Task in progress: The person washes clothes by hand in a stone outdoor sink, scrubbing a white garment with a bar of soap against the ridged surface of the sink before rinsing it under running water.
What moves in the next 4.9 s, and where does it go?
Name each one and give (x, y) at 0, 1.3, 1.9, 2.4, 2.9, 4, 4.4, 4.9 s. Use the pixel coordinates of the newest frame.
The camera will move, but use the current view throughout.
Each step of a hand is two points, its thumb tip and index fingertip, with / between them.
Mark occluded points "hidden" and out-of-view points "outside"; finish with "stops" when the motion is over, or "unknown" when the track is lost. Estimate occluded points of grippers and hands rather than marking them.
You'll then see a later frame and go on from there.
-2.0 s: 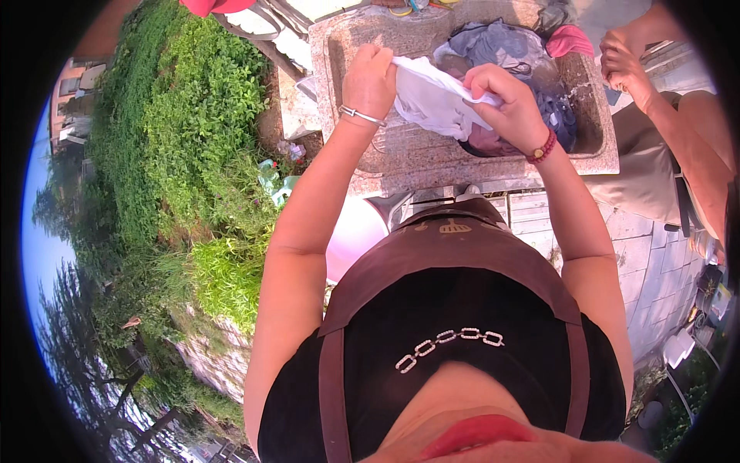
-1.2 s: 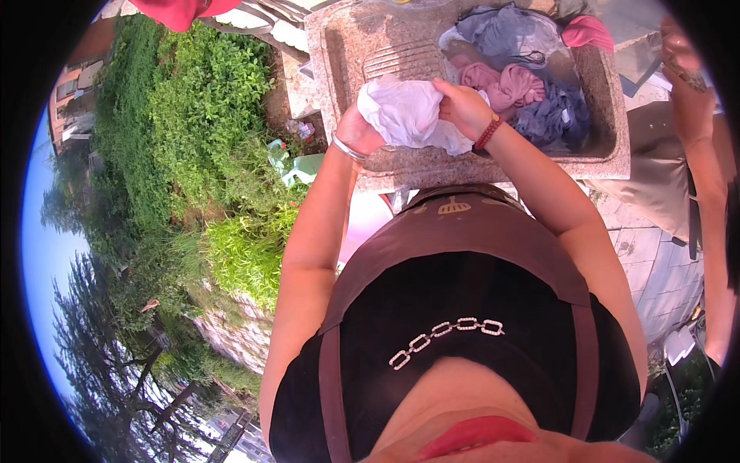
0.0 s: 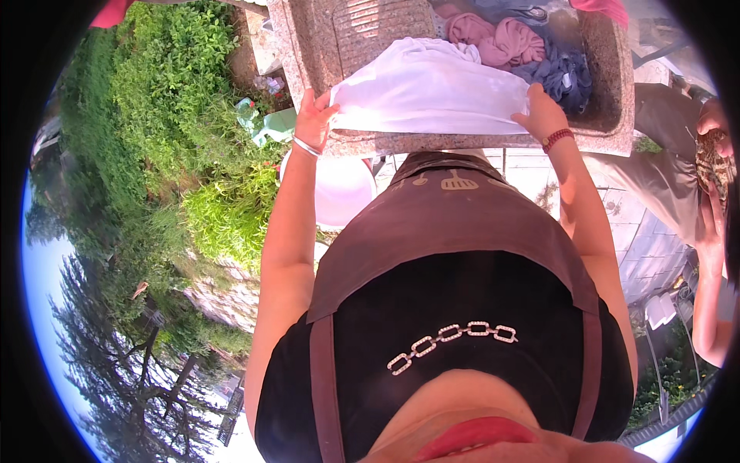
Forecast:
white garment: (428, 93) (461, 78) (448, 66) (454, 59) (459, 79) (253, 165) (258, 142) (358, 62)
left hand: (337, 107)/(321, 95) (440, 74)/(424, 49) (376, 52)/(383, 54) (366, 28)/(382, 34) (407, 16)/(428, 19) (99, 320)/(72, 277) (143, 198)/(131, 175) (371, 117)/(362, 104)
right hand: (515, 112)/(530, 100) (490, 36)/(488, 40) (516, 18)/(514, 22) (520, 15)/(514, 16) (402, 18)/(415, 27) outside (320, 17)/(330, 7) (461, 217)/(447, 213)

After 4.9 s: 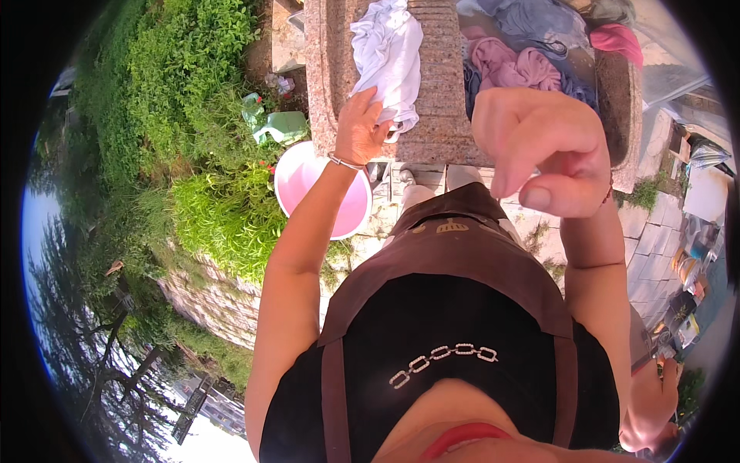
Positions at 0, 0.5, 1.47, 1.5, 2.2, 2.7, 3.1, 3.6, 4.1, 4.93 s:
white garment: (387, 60) (390, 116) (390, 116) (390, 116) (390, 116) (390, 116) (390, 116) (382, 85) (383, 52) (381, 71)
orange soap bar: hidden hidden hidden hidden hidden hidden (394, 196) (387, 52) (378, 89) (376, 64)
left hand: (386, 121)/(380, 106) (392, 127)/(387, 115) (390, 127)/(388, 112) (392, 127)/(390, 113) (389, 128)/(386, 115) (391, 128)/(389, 113) (392, 133)/(389, 126) (404, 148)/(403, 139) (400, 151)/(401, 138) (405, 153)/(404, 143)
right hand: (507, 196)/(492, 191) (397, 420)/(382, 424) (422, 140)/(422, 124) (421, 135)/(421, 120) (425, 125)/(421, 108) (411, 125)/(405, 108) (406, 203)/(388, 177) (382, 66)/(374, 48) (378, 101)/(361, 87) (380, 64)/(368, 50)

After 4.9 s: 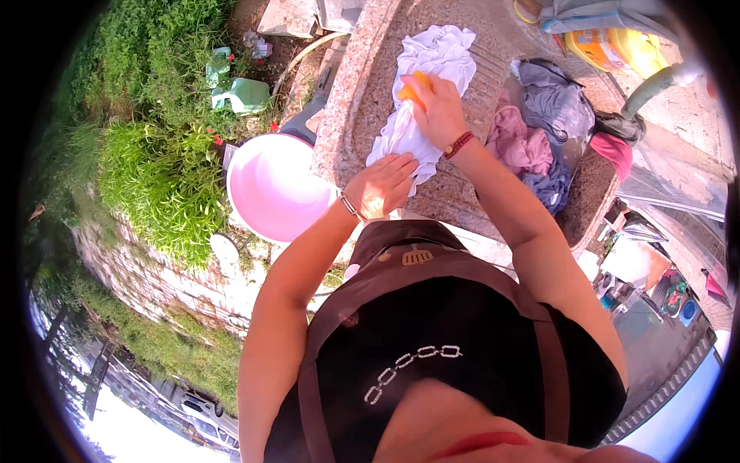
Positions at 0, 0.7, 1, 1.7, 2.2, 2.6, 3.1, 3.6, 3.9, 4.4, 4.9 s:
white garment: (421, 104) (429, 106) (427, 107) (437, 90) (437, 90) (432, 101) (427, 130) (412, 143) (421, 152) stops
orange soap bar: (414, 89) (456, 46) (463, 51) (407, 123) (398, 130) (401, 140) (388, 141) (445, 154) (394, 232) hidden hidden
left hand: (404, 194)/(407, 185) (405, 188)/(408, 180) (401, 190)/(407, 179) (404, 186)/(409, 174) (395, 194)/(404, 182) (399, 191)/(402, 183) (364, 165)/(367, 153) (387, 146)/(395, 127) (395, 137)/(400, 122) (387, 145)/(393, 134) (386, 147)/(391, 138)
right hand: (418, 91)/(415, 71) (452, 63)/(469, 26) (466, 49)/(456, 36) (411, 131)/(393, 119) (396, 133)/(383, 119) (401, 141)/(393, 124) (380, 151)/(372, 130) (464, 137)/(448, 108) (410, 212)/(393, 202) (428, 147)/(422, 136) (404, 148)/(393, 144)

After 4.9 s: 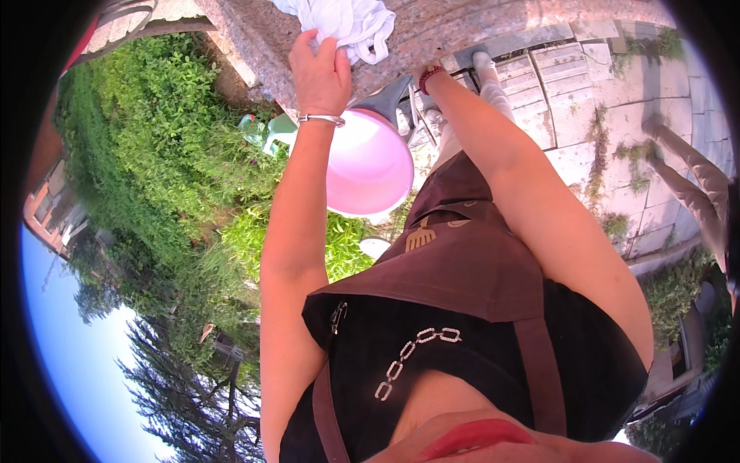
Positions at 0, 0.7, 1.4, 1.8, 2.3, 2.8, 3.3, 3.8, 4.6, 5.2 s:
white garment: (345, 21) outside outside outside outside outside outside outside outside outside
left hand: (344, 52)/(338, 43) (372, 58)/(351, 36) outside outside outside outside outside outside (220, 9)/outside (258, 99)/(243, 90)
right hand: (401, 41)/(389, 48) outside outside outside outside outside outside outside outside outside

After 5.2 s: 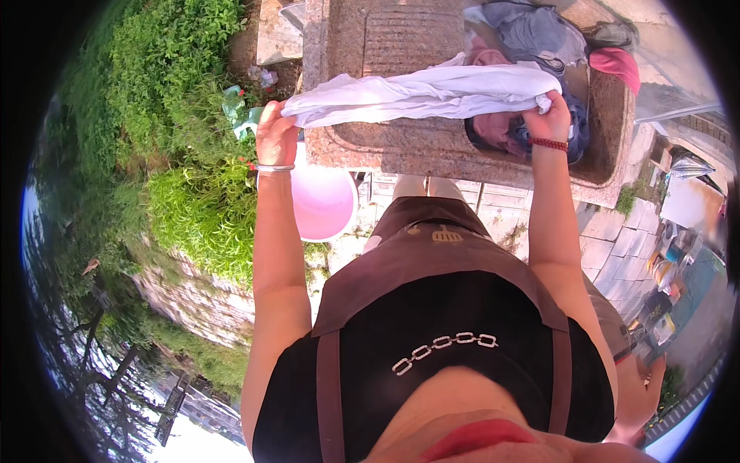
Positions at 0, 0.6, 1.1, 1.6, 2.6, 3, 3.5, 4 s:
white garment: (422, 94) (466, 88) (422, 96) (371, 59) (393, 137) (390, 129) (427, 87) (458, 92)
left hand: (291, 119)/(286, 103) (434, 110)/(440, 90) (332, 77)/(332, 74) (144, 65)/(155, 67) (268, 202)/(267, 199) (222, 193)/(221, 185) (150, 114)/(142, 103) (242, 129)/(229, 119)
right hand: (547, 88)/(539, 73) (552, 93)/(523, 62) (512, 103)/(520, 70) (550, 73)/(545, 67) (531, 194)/(543, 192) (603, 150)/(602, 138) (712, 139)/(705, 122) unknown

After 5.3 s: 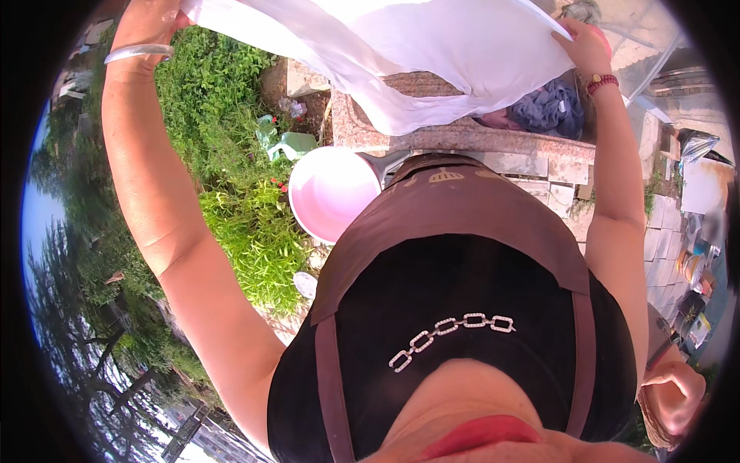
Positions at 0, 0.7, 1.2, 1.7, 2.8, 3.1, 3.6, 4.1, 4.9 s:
white garment: (410, 49) (412, 37) (400, 36) (398, 30) (356, 68) (331, 77) (397, 48) (425, 66) (424, 86)
right hand: (557, 34)/(560, 26) (527, 48)/(517, 47) (560, 77)/(564, 71) (590, 55)/(588, 55) (409, 58)/(368, 6) (388, 86)/(380, 71) (421, 21)/(402, 12) (434, 42)/(435, 37) (426, 77)/(430, 75)

